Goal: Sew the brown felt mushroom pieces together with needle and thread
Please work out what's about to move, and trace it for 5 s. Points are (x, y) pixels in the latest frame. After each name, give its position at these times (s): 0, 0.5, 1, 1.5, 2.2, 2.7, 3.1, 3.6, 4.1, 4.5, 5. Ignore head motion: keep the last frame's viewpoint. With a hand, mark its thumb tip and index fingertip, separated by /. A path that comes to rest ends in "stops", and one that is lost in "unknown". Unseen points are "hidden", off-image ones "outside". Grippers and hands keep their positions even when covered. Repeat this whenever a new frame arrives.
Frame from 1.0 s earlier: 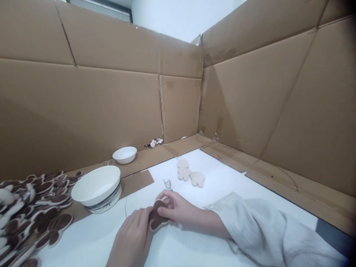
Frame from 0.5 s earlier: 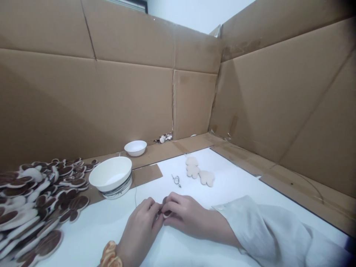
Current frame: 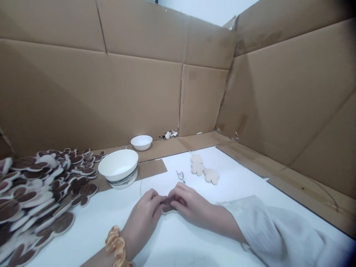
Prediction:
brown and cream felt piece: (168, 205) (168, 204) (169, 203) (169, 204) (168, 205) (170, 203) (169, 207) (171, 203) (172, 205) (174, 203) (174, 202)
left hand: (161, 204)/(167, 204) (161, 207)/(165, 207) (166, 209)/(170, 209) (165, 210)/(170, 208) (165, 211)/(171, 209) (164, 211)/(171, 206) (164, 211)/(172, 208) (164, 210)/(171, 204) (163, 213)/(171, 206) (162, 211)/(170, 205) (170, 207)/(171, 204)
right hand: (174, 202)/(169, 203) (177, 200)/(174, 205) (173, 205)/(167, 212) (173, 204)/(170, 212) (171, 208)/(166, 213) (176, 205)/(171, 208) (174, 207)/(168, 214) (178, 203)/(175, 210) (177, 204)/(176, 214) (187, 198)/(186, 208) (185, 198)/(188, 208)

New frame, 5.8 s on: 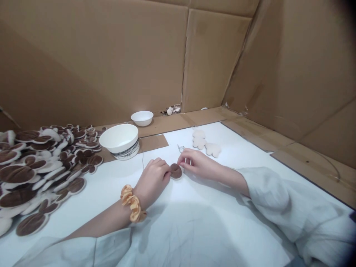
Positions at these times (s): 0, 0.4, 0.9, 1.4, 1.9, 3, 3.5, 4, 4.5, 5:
left hand: (168, 172)/(170, 178) (169, 172)/(173, 176) (169, 172)/(172, 177) (169, 173)/(172, 176) (170, 172)/(172, 178) (172, 173)/(172, 176) (170, 174)/(171, 176) (153, 161)/(155, 163) (136, 165)/(138, 168) (141, 166)/(138, 166)
right hand: (182, 164)/(179, 168) (175, 176)/(172, 173) (174, 173)/(173, 176) (176, 165)/(172, 168) (175, 174)/(173, 177) (174, 173)/(175, 176) (177, 173)/(175, 179) (174, 175)/(172, 177) (176, 173)/(173, 178) (176, 171)/(177, 167)

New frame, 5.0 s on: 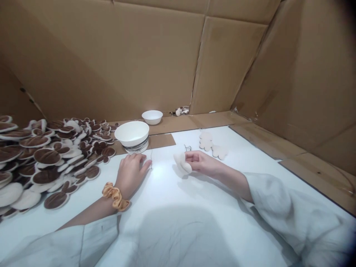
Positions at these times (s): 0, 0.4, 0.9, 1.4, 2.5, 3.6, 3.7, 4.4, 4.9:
brown and cream felt piece: (183, 163) (187, 159) (187, 159) (184, 167) (182, 173) (180, 175) (181, 175) (192, 158) (173, 151)
left hand: (150, 161)/(147, 161) (156, 160)/(156, 165) (147, 156)/(149, 159) (171, 170)/(168, 166) (177, 182)/(177, 180) (182, 181)/(175, 187) (182, 180)/(175, 188) (151, 157)/(150, 159) (149, 166)/(149, 168)
right hand: (183, 167)/(184, 164) (187, 163)/(188, 161) (186, 162)/(185, 159) (183, 168)/(179, 168) (182, 176)/(178, 175) (178, 181)/(177, 179) (178, 182)/(177, 180) (190, 163)/(191, 161) (172, 153)/(172, 152)

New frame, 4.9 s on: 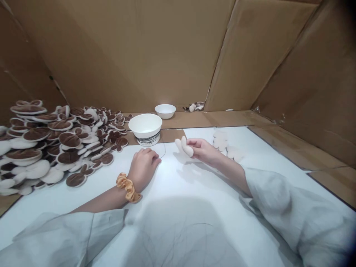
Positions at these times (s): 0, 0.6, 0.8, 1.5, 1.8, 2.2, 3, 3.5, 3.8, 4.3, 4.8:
brown and cream felt piece: (185, 147) (170, 151) (166, 153) (159, 158) (157, 162) (156, 165) (150, 168) (155, 156) (149, 165) (146, 175) (150, 165)
thin dark thread: (165, 151) (158, 153) hidden hidden hidden hidden hidden hidden hidden hidden hidden
left hand: (159, 159)/(158, 161) (157, 162)/(156, 167) (153, 166)/(154, 169) (151, 165)/(153, 167) (152, 166)/(155, 166) (152, 164)/(153, 166) (150, 158)/(149, 161) (156, 163)/(155, 166) (148, 154)/(148, 156) (149, 153)/(146, 155) (152, 156)/(150, 158)
right hand: (184, 149)/(184, 148) (170, 152)/(169, 152) (165, 156)/(164, 154) (160, 160)/(158, 160) (160, 161)/(158, 162) (158, 162)/(157, 167) (156, 169)/(154, 169) (162, 158)/(157, 159) (158, 168)/(151, 167) (154, 177)/(149, 179) (158, 168)/(152, 166)

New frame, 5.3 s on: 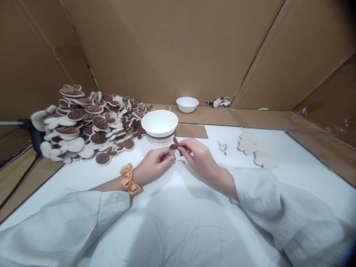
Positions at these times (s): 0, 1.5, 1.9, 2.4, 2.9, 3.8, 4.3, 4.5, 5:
brown and cream felt piece: (176, 146) (179, 151) (174, 160) (179, 161) (181, 156) (183, 162) (194, 152) (199, 146) (202, 145)
left hand: (174, 156)/(174, 162) (172, 162)/(179, 164) (173, 154)/(175, 161) (174, 152)/(174, 158) (178, 154)/(174, 160) (179, 156)/(176, 163) (192, 144)/(187, 150) (197, 146)/(192, 150) (197, 150)/(193, 154)
right hand: (181, 147)/(179, 151) (186, 153)/(182, 157) (179, 162)/(178, 163) (176, 163)/(175, 160) (179, 159)/(186, 156) (182, 170)/(183, 158) (190, 156)/(188, 148) (196, 150)/(195, 143) (197, 145)/(200, 140)

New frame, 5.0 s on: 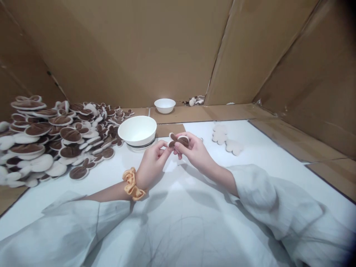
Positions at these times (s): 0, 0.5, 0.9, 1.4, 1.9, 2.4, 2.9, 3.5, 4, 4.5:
brown and cream felt piece: (179, 142) (174, 145) (175, 144) (174, 143) (173, 146) (174, 144) (176, 148) (178, 149) (176, 148) (178, 154)
right hand: (174, 143)/(176, 139) (175, 140)/(176, 143) (178, 134)/(183, 147) (179, 137)/(177, 143) (170, 156)/(172, 153) (171, 150)/(173, 147) (174, 155)/(177, 151) (180, 154)/(183, 156) (180, 152)/(177, 152) (182, 155)/(186, 159)

